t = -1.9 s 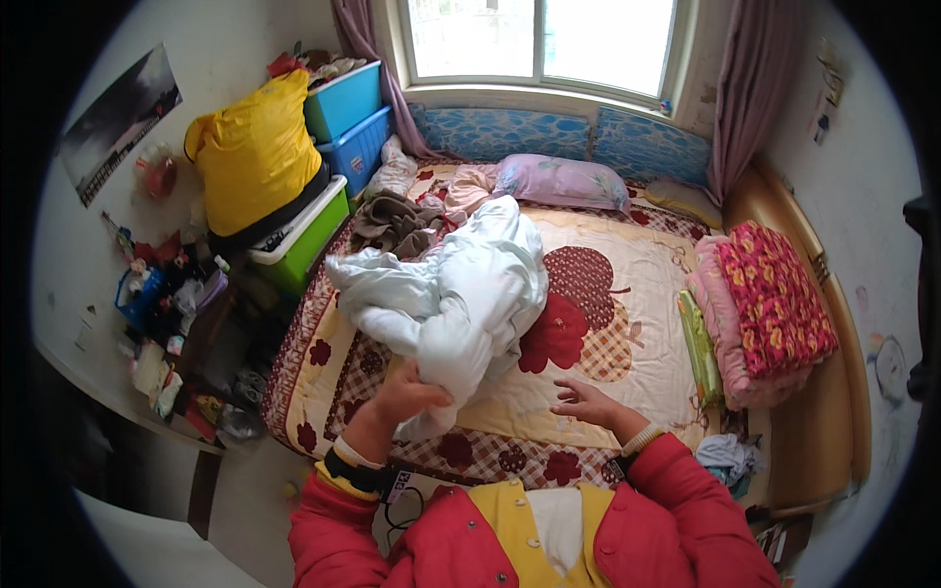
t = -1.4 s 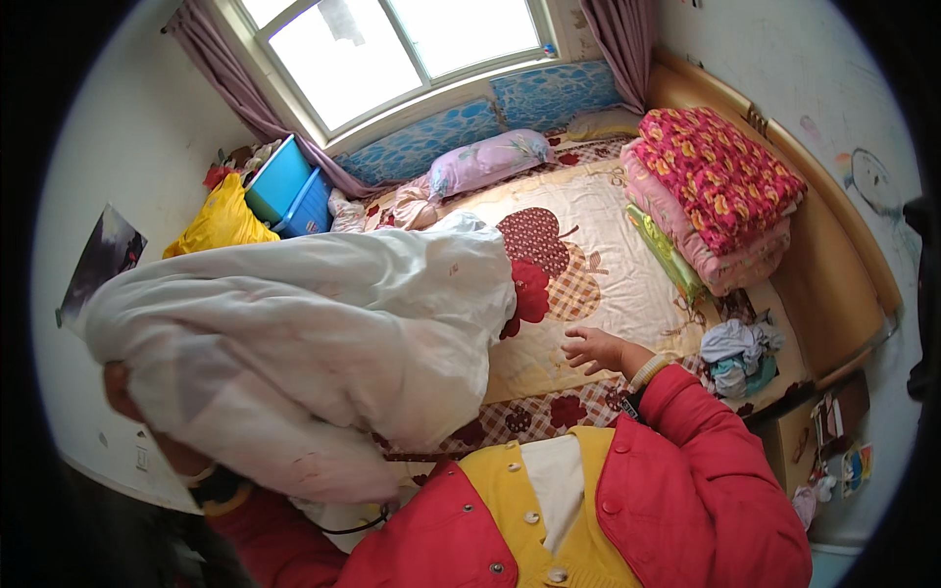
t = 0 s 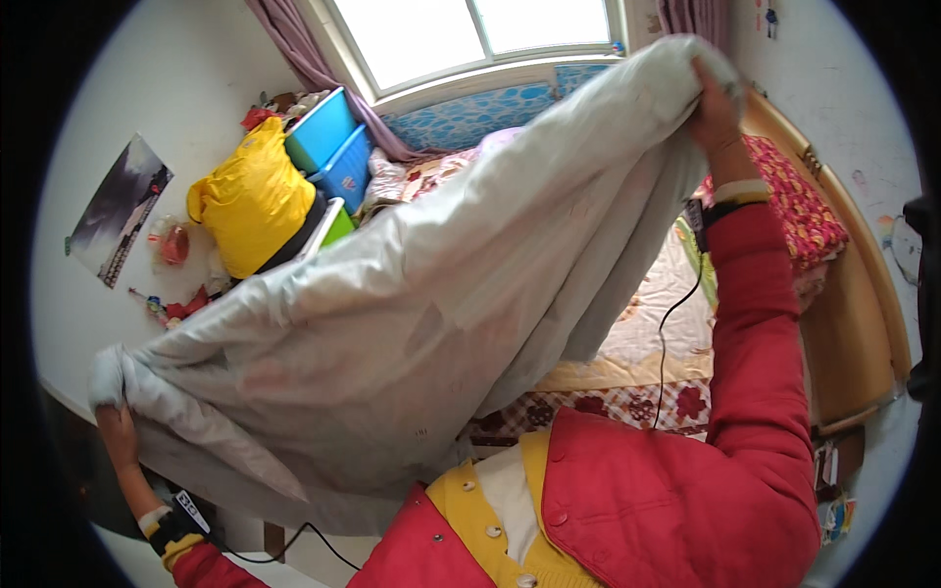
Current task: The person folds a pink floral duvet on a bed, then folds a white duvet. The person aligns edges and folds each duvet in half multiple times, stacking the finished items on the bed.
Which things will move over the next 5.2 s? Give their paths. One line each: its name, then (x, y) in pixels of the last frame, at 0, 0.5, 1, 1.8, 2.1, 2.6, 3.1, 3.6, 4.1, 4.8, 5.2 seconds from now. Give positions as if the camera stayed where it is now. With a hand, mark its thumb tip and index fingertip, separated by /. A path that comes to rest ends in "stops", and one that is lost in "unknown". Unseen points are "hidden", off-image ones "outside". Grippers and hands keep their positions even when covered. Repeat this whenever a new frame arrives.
white duvet: (434, 316) (484, 295) (607, 244) (494, 245) (517, 298) (539, 346) (536, 358) (523, 351) (476, 348) (492, 346) (502, 326)

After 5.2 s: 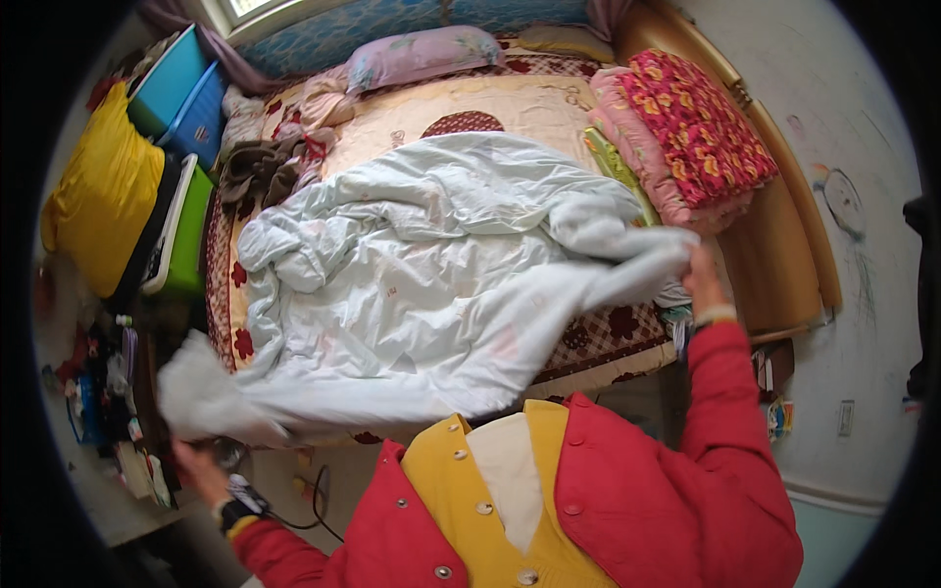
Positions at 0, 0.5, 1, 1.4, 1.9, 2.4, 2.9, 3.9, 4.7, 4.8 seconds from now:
white duvet: (434, 279) (509, 206) (483, 265) (434, 260) (500, 280) (506, 325) (523, 363) (536, 338) (484, 253) (489, 256)
left hand: (175, 425)/(180, 411) (123, 451)/(114, 448) (179, 474)/(173, 469) (223, 504)/(215, 500) (160, 465)/(150, 454) (153, 439)/(148, 424) (195, 465)/(207, 448) (185, 509)/(179, 504) (173, 335)/(181, 340) (198, 334)/(207, 342)
right hand: (686, 242)/(680, 237) (739, 258)/(725, 251) (799, 328)/(787, 316) (671, 387)/(663, 389) (788, 323)/(775, 313) (806, 289)/(789, 276) (759, 342)/(745, 332) (814, 342)/(808, 332) (708, 240)/(699, 235) (677, 232)/(666, 228)

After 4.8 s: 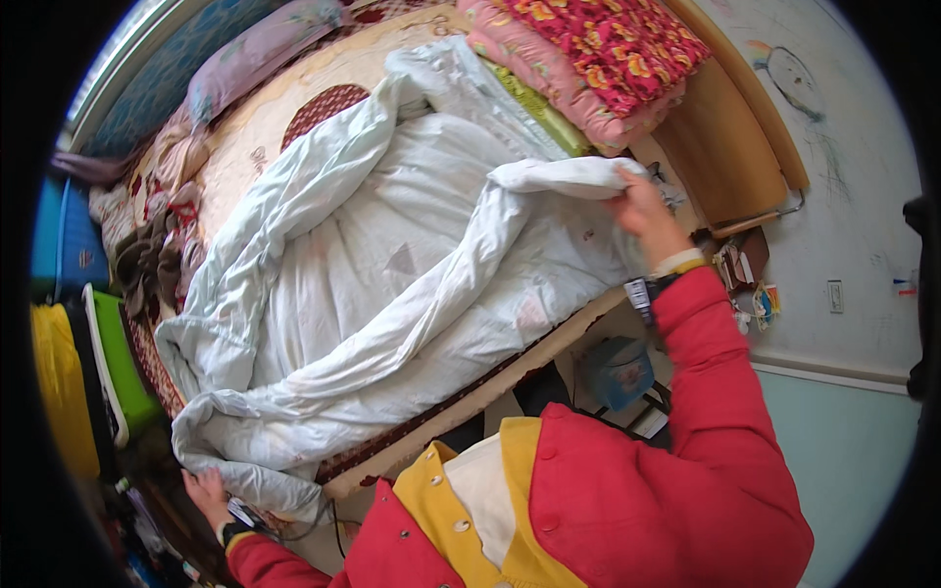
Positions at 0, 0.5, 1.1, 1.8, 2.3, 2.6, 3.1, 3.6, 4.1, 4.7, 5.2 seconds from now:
white duvet: (397, 272) (443, 228) (483, 196) (474, 227) (386, 287) (336, 323) (310, 331) (231, 436) (259, 438) (294, 397) (282, 385)
left hand: (181, 469)/(192, 466) (303, 440)/(308, 443) (505, 265)/(479, 263) (514, 182)/(504, 174) (314, 525)/(314, 524) (338, 510)/(323, 514) (322, 510)/(321, 493) (231, 549)/(226, 544) (259, 556)/(257, 555) (334, 515)/(296, 501) (234, 513)/(232, 506)
right hand: (615, 163)/(599, 160) (625, 232)/(633, 234) (650, 282)/(633, 265) (698, 223)/(698, 218) (671, 272)/(676, 269) (593, 324)/(594, 318) (530, 308)/(529, 296) (342, 418)/(320, 382) (318, 442)/(307, 417) (372, 365)/(353, 339) (353, 293)/(342, 286)

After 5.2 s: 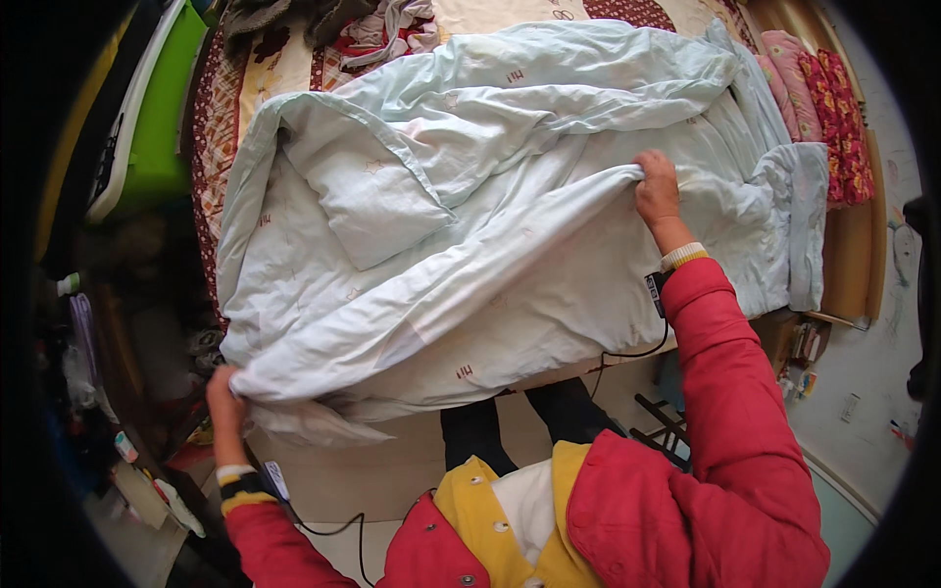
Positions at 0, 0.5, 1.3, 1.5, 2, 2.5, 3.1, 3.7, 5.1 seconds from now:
white duvet: (507, 220) (485, 220) (462, 233) (465, 222) (432, 256) (402, 237) (448, 211) (467, 211) (497, 245)
left hand: (240, 385)/(242, 374) (316, 205)/(324, 193) (305, 420)/(276, 415) (294, 437)/(287, 431) (357, 500)/(354, 496) (222, 475)/(213, 474) (265, 303)/(233, 267) (369, 288)/(328, 240) (231, 382)/(222, 390)
right hand: (645, 176)/(636, 161) (538, 250)/(585, 194) (557, 250)/(583, 193) (541, 216)/(549, 192) (270, 217)/(250, 182) (170, 190)/(150, 164) (495, 197)/(490, 151) (416, 153)/(425, 148) (610, 205)/(632, 184)

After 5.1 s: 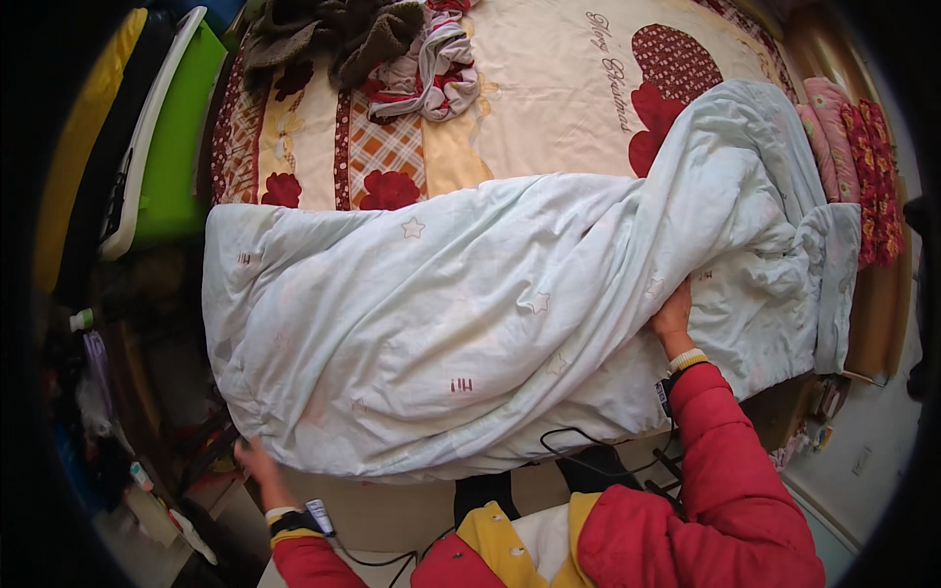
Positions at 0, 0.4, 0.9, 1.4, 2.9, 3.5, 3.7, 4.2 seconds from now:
white duvet: (529, 301) (549, 296) (578, 274) (633, 252) (633, 252) (630, 269) (654, 277) (643, 275)
left hand: (252, 431)/(242, 435) (465, 432)/(468, 398) (439, 443)/(447, 433) (420, 464)/(415, 449) (547, 405)/(532, 391) (667, 455)/(644, 449) (737, 361)/(718, 352) (758, 170)/(741, 175)
right hand: (652, 283)/(676, 260) (671, 232)/(686, 228) (759, 256)/(760, 223) (707, 458)/(705, 457) (802, 405)/(815, 387) (788, 350)/(795, 322) (816, 321)/(815, 311) (826, 307)/(829, 291)

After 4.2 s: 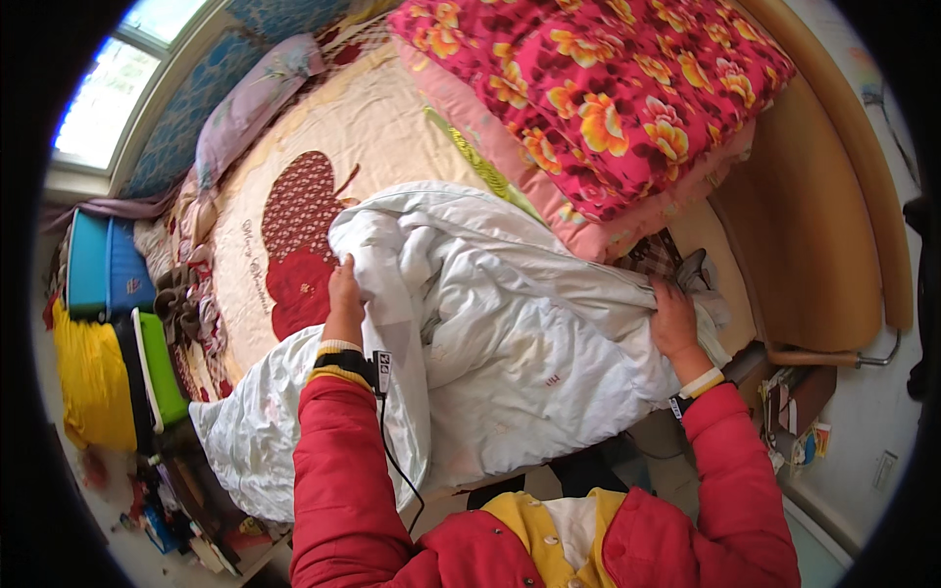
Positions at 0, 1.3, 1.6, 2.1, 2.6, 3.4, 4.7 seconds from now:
white duvet: (456, 345) (485, 312) (490, 337) (434, 321) (467, 338) (494, 349) (472, 379)
left hand: (351, 257)/(357, 266) (133, 328)/(137, 210) (610, 343)/(617, 293) (459, 512)/(443, 478) (564, 470)/(571, 418) (664, 475)/(674, 466) (504, 475)/(501, 466)
right hand: (656, 307)/(655, 275) (751, 380)/(729, 378) (686, 354)/(685, 355) (607, 334)/(586, 325) (626, 241)/(614, 224) (710, 379)/(702, 380) (693, 401)/(672, 399)

